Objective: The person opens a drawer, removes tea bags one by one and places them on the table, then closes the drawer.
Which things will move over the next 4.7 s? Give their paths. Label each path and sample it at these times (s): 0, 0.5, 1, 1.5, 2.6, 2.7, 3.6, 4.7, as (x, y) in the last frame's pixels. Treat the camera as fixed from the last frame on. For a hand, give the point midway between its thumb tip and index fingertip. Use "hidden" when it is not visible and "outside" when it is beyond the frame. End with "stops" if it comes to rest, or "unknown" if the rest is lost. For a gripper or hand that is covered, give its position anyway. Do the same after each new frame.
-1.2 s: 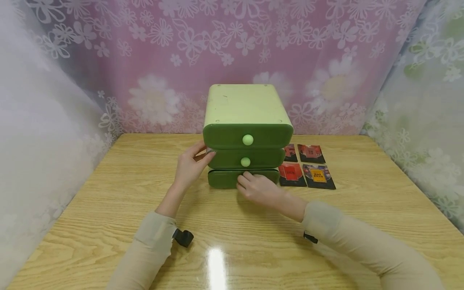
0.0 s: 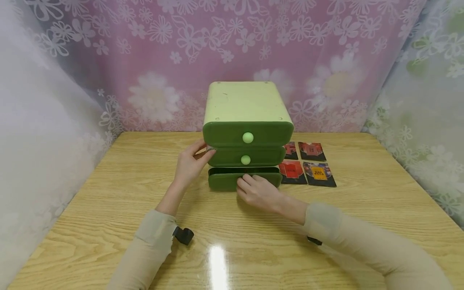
green drawer with round knob: (242, 179) (244, 182) (245, 184) (246, 188) (247, 198) (247, 200) (248, 206) (248, 208)
right hand: (245, 186) (246, 192) (248, 197) (248, 205) (248, 228) (248, 231) (250, 247) (260, 200)

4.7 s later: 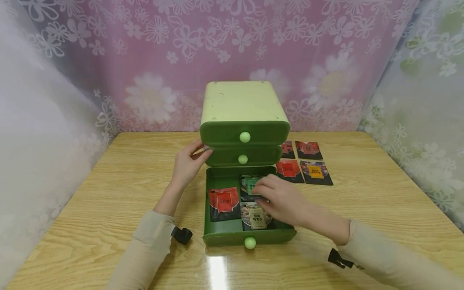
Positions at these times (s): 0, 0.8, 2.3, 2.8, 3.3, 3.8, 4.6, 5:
green-label tea bag: (252, 188) (253, 187) (256, 192) (256, 190) (253, 191) (252, 187) (271, 186) (303, 159)
right hand: (258, 199) (262, 190) (260, 187) (266, 185) (266, 189) (268, 185) (288, 189) (316, 166)

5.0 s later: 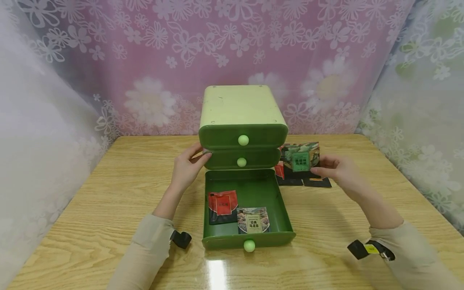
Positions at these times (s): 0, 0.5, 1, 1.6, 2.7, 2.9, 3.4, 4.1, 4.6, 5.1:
green-label tea bag: (301, 161) (337, 145) (339, 149) (334, 154) stops
right hand: (314, 169) (346, 152) (354, 151) (348, 156) (349, 161) (346, 156) (319, 159) (274, 185) (256, 216) (258, 217)

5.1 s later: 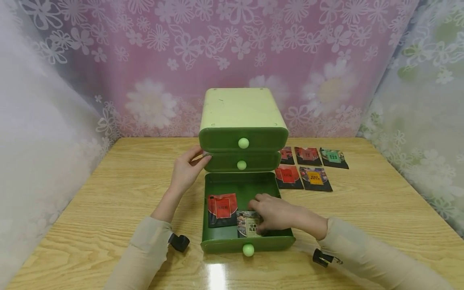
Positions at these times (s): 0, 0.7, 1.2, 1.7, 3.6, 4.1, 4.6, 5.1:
cream-label tea bag: (252, 225) (251, 225) (251, 224) (254, 202) (355, 175) (350, 178) (345, 180) (344, 180)
right hand: (258, 221) (259, 216) (263, 218) (266, 193) (360, 163) unknown

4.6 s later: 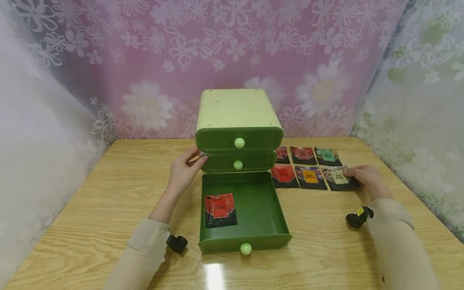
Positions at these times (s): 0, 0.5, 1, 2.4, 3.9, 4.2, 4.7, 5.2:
right hand: (347, 173) (348, 174) (348, 177) (310, 168) (231, 203) (229, 204) (231, 206) (234, 207)

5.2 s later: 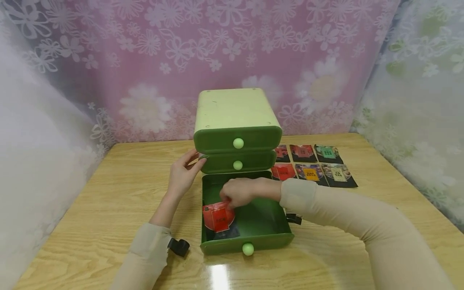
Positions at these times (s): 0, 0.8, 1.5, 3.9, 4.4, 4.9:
red and black tea bag: (220, 220) (228, 220) (262, 178) hidden (366, 175) (366, 175)
right hand: (235, 208) (240, 207) (271, 164) unknown

